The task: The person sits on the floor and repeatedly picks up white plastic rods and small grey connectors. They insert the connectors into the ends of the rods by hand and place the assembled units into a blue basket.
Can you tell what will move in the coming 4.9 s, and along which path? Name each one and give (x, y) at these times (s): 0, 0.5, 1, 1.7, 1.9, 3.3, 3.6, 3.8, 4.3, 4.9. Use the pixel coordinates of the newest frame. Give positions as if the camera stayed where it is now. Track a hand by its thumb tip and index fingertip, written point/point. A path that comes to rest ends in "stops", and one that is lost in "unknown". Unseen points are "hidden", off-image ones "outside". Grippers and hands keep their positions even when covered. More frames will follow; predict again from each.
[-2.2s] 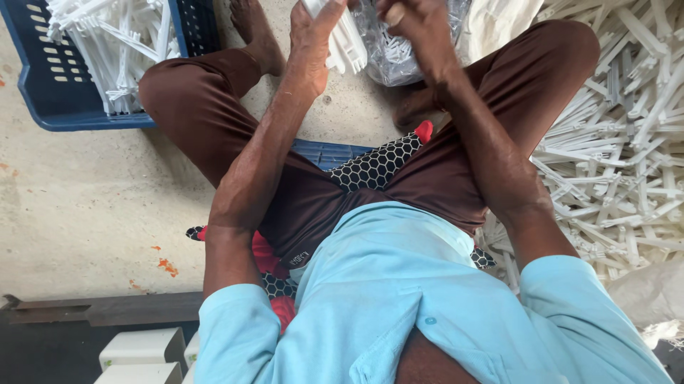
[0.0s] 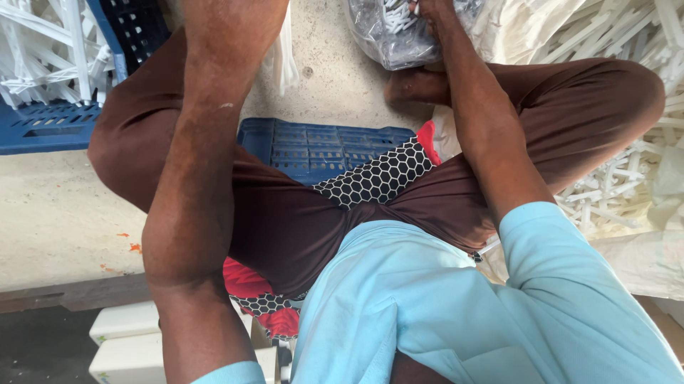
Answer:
bundle of white plastic rods: hidden hidden outside outside outside (308, 5) (303, 2) stops

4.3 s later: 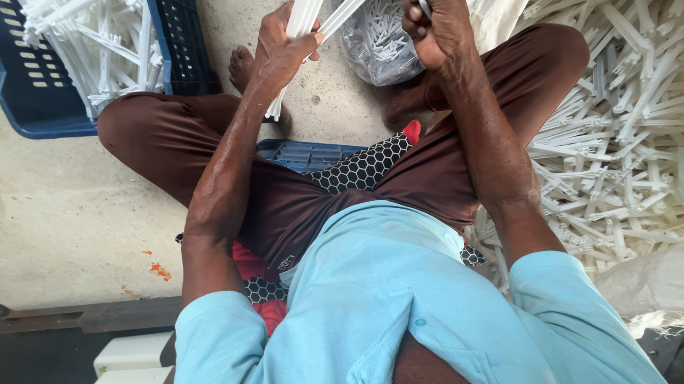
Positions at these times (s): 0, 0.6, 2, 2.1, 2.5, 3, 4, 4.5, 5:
bundle of white plastic rods: (303, 26) (303, 27) (326, 29) stops
handful of small grey connectors: (424, 9) hidden hidden hidden hidden (415, 35) hidden hidden hidden
left hand: (317, 37)/(313, 18) (312, 41)/(312, 27) (327, 38)/(317, 25) (325, 41)/(316, 34) (323, 42)/(314, 31) (325, 42)/(310, 33) (327, 41)/(318, 26) stops
right hand: outside (399, 1)/(402, 0) outside/(409, 17) outside/(407, 21) (402, 7)/(404, 15) outside/(411, 30) (406, 5)/(411, 21) unknown

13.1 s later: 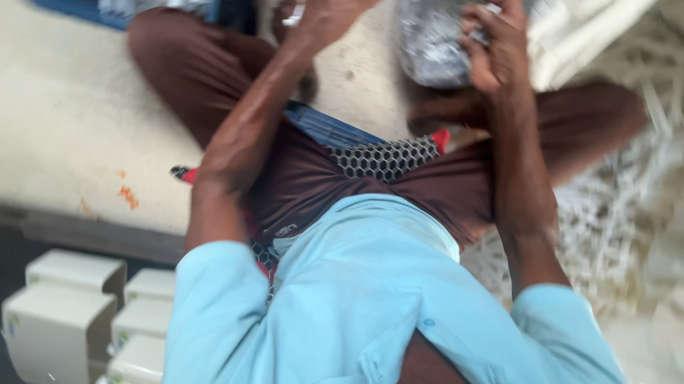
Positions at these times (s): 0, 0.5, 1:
right hand: (477, 6)/(485, 1) outside outside

